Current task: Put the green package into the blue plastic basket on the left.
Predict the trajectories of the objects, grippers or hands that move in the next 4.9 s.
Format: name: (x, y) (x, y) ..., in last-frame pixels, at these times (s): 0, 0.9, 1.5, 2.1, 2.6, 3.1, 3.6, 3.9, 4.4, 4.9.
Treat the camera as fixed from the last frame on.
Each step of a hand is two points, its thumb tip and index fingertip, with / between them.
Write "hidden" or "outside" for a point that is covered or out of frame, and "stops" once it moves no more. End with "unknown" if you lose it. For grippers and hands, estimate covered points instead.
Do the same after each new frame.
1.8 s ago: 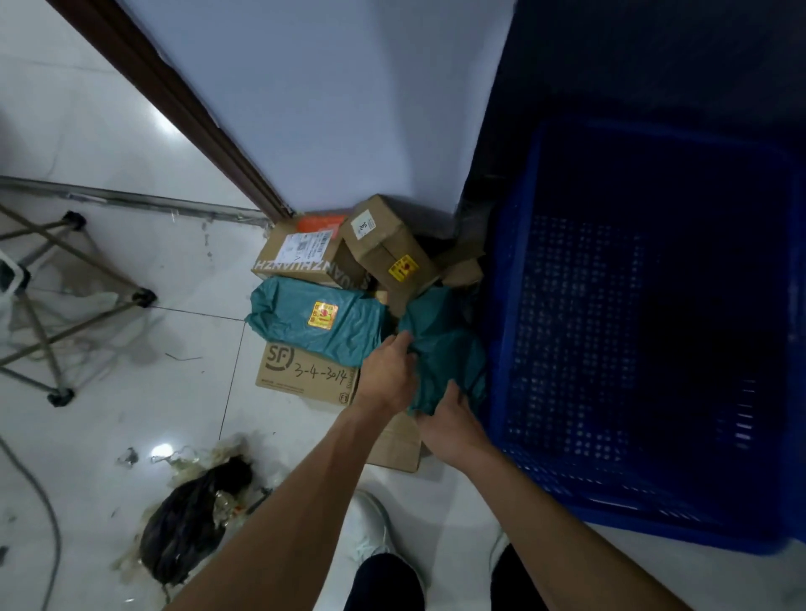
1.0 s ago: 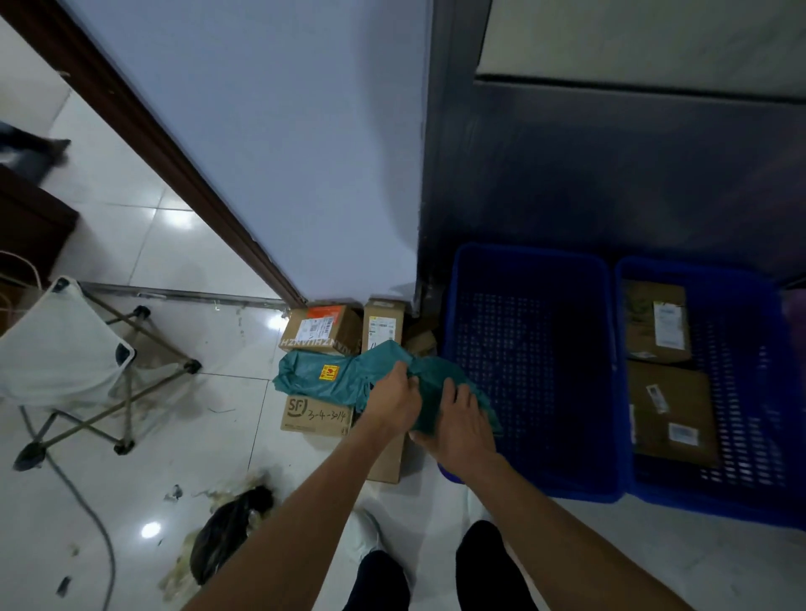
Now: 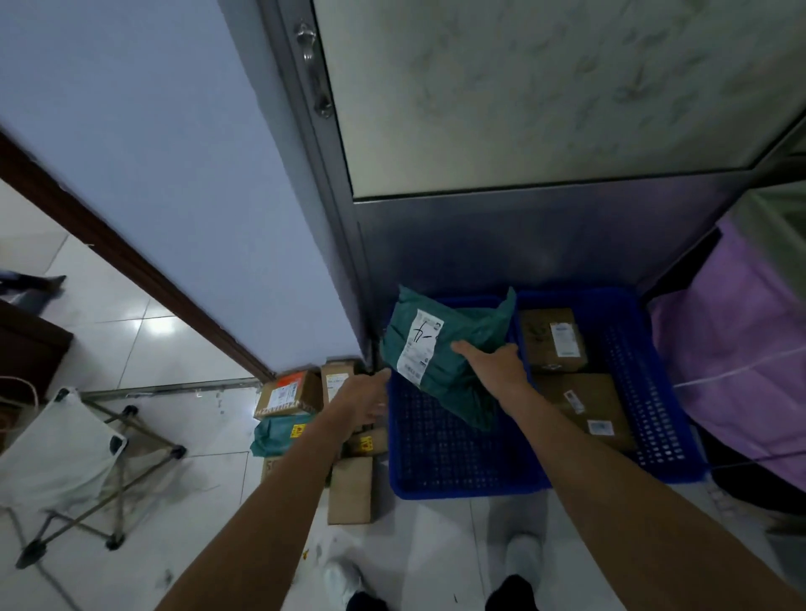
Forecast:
green plastic package with white label: (443, 353) (440, 349) (434, 380) (455, 393) (460, 444) (445, 460) (442, 467) (442, 470) (442, 457) (443, 463)
left hand: (392, 371)/(391, 390) (460, 353)/(438, 362) (424, 370)/(415, 362) (451, 370)/(429, 363) (428, 399)/(435, 429) (423, 431)/(412, 434) (416, 468)/(420, 442) (418, 462)/(419, 449) (422, 455)/(419, 437) (425, 434)/(422, 422)
right hand: (450, 342)/(496, 346) (489, 340)/(503, 350) (468, 347)/(496, 340) (481, 372)/(486, 382) (479, 418)/(484, 423) (462, 448)/(469, 452) (460, 451)/(471, 437) (453, 456)/(458, 446) (457, 448)/(462, 431) (453, 438)/(459, 422)

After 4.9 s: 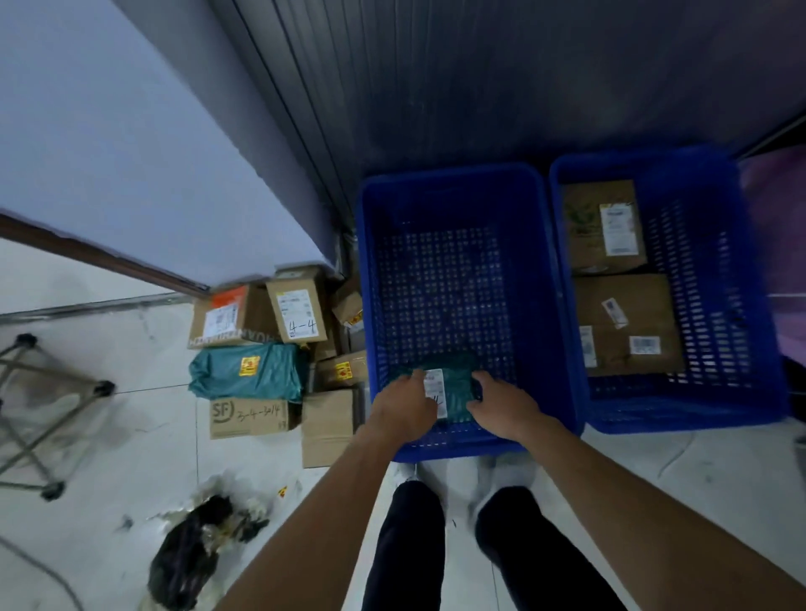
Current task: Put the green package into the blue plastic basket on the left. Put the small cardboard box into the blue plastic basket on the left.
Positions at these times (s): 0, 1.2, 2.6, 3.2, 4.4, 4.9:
small cardboard box marked 3-3: (327, 427) (327, 427) (316, 451) (298, 452) (479, 310) (608, 308)
left hand: (427, 397)/(420, 373) (283, 447)/(288, 438) (292, 468)/(289, 452) (254, 493)/(250, 453) (459, 347)/(377, 250) (687, 435)/(716, 317)
right hand: (470, 398)/(475, 367) (338, 445)/(348, 427) (311, 457)/(333, 450) (322, 464)/(345, 440) (552, 371)/(557, 331) (657, 293)/(691, 329)

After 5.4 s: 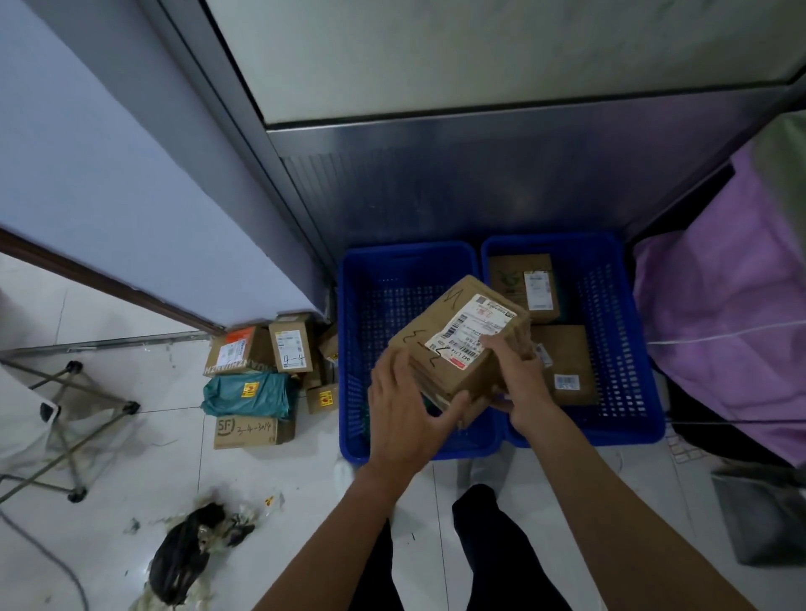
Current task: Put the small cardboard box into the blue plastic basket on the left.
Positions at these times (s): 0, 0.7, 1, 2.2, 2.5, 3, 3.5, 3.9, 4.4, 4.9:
small cardboard box marked 3-3: (461, 343) (418, 352) (433, 372) (449, 406) (449, 407) (454, 409) (453, 412) (451, 406) stops
left hand: (469, 392)/(407, 344) (394, 343)/(383, 339) (417, 355)/(406, 346) (436, 399)/(426, 373) (435, 417)/(430, 383) (440, 404)/(432, 374) (435, 395)/(431, 375) (430, 393)/(425, 374) (415, 408)/(410, 416) (346, 416)/(351, 423)
right hand: (477, 337)/(510, 350) (451, 352)/(487, 361) (433, 363)/(454, 348) (448, 406)/(467, 373) (454, 408)/(463, 377) (460, 407)/(462, 381) (451, 399)/(452, 370) (443, 404)/(454, 379) (446, 422)/(454, 407) (375, 397)/(390, 378)

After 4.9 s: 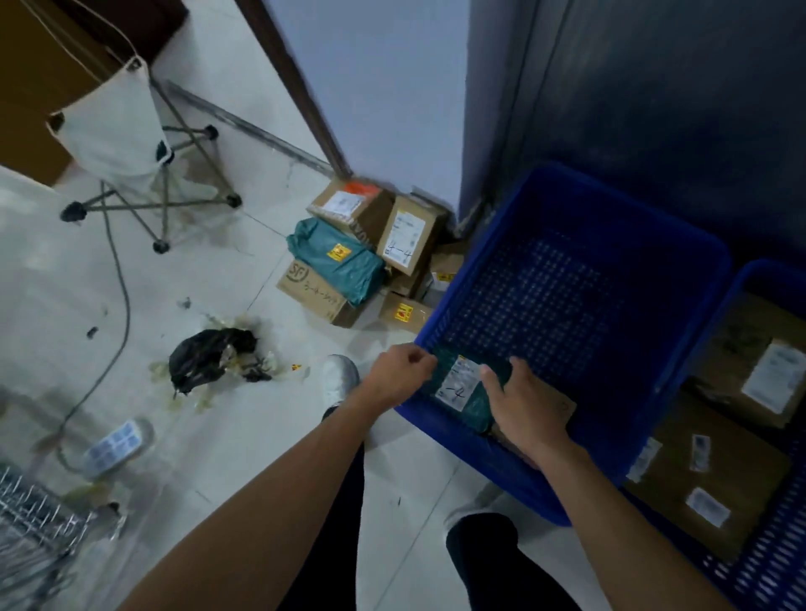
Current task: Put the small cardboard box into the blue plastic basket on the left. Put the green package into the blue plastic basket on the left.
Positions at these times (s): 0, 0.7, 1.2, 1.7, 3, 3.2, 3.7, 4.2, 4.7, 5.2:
long green package with yellow sticker: (336, 258) (336, 258) (347, 268) (349, 269) (456, 291) (507, 314) (571, 362) (583, 362) (536, 330) (573, 362)
left hand: (431, 360)/(432, 372) (307, 263)/(309, 263) (312, 247)/(304, 231) (314, 237)/(312, 240) (413, 232)/(404, 240) (494, 270)/(487, 279) (589, 283)/(575, 286) (580, 350)/(567, 360) (559, 358)/(509, 324) (569, 335)/(559, 358)
right hand: (484, 365)/(512, 353) (354, 270)/(361, 295) (353, 278)/(370, 287) (358, 273)/(366, 280) (489, 316)/(546, 293) (507, 358)/(582, 298) (559, 388)/(637, 345) (600, 355)/(579, 352) (543, 383)/(575, 363) (550, 389)/(598, 367)

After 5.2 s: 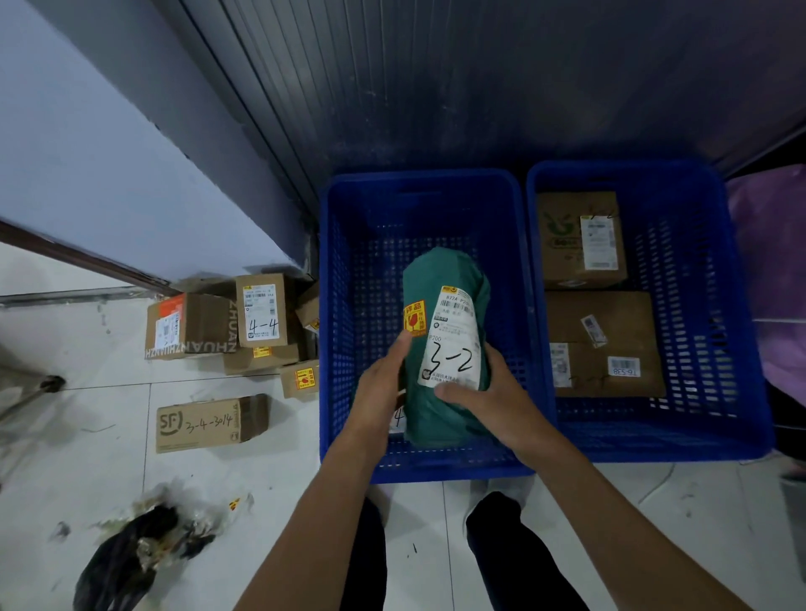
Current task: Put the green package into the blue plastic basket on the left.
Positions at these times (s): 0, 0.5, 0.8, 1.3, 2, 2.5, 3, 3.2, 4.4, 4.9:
long green package with yellow sticker: (445, 343) (414, 353) (405, 331) (388, 320) (423, 274) (408, 335) (398, 346) (399, 347) (400, 357) (399, 361)
left hand: (416, 332)/(429, 350) (356, 310)/(410, 317) (381, 333)/(408, 352) (338, 312)/(360, 334) (338, 262)/(359, 274) (381, 325)/(362, 297) (381, 369)/(372, 330) (382, 367)/(374, 331) (390, 377)/(390, 337) (382, 371)/(389, 343)
right hand: (431, 389)/(458, 340) (441, 397)/(424, 365) (418, 379)/(430, 330) (431, 339)/(450, 343) (455, 269)/(474, 270) (420, 322)/(435, 314) (407, 334)/(413, 333) (407, 341)/(425, 321) (419, 378)/(426, 336) (409, 375)/(415, 341)

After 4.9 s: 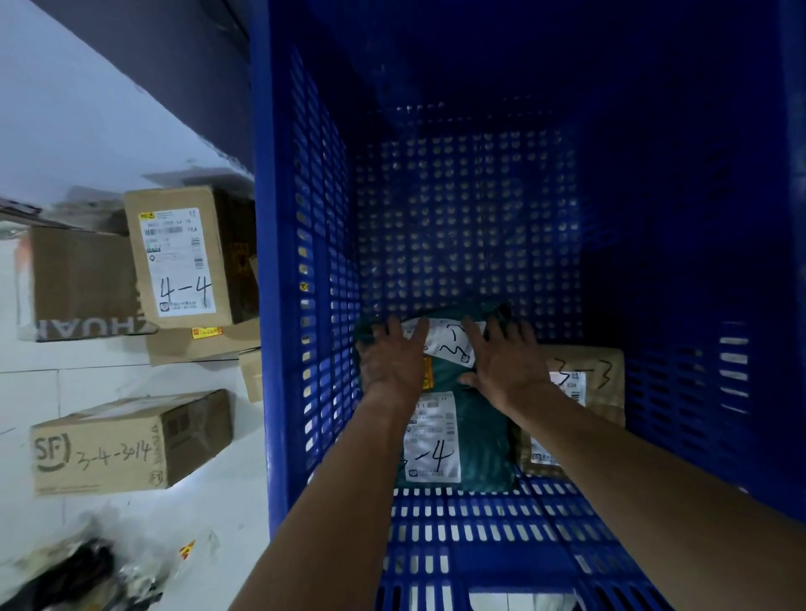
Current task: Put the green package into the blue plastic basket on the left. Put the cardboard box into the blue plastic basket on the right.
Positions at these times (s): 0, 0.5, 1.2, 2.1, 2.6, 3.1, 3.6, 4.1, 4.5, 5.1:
SF cardboard box marked 2-2: (126, 442) (126, 442) (126, 442) (126, 442) (132, 445) outside hidden hidden hidden hidden
left hand: (408, 364)/(421, 315) (432, 380)/(408, 318) (335, 572)/(298, 473) outside (47, 502)/(48, 483) outside unknown
right hand: (457, 371)/(467, 311) (471, 378)/(484, 314) (542, 480)/(567, 360) (57, 519)/(126, 463) (116, 470)/(160, 437) outside unknown

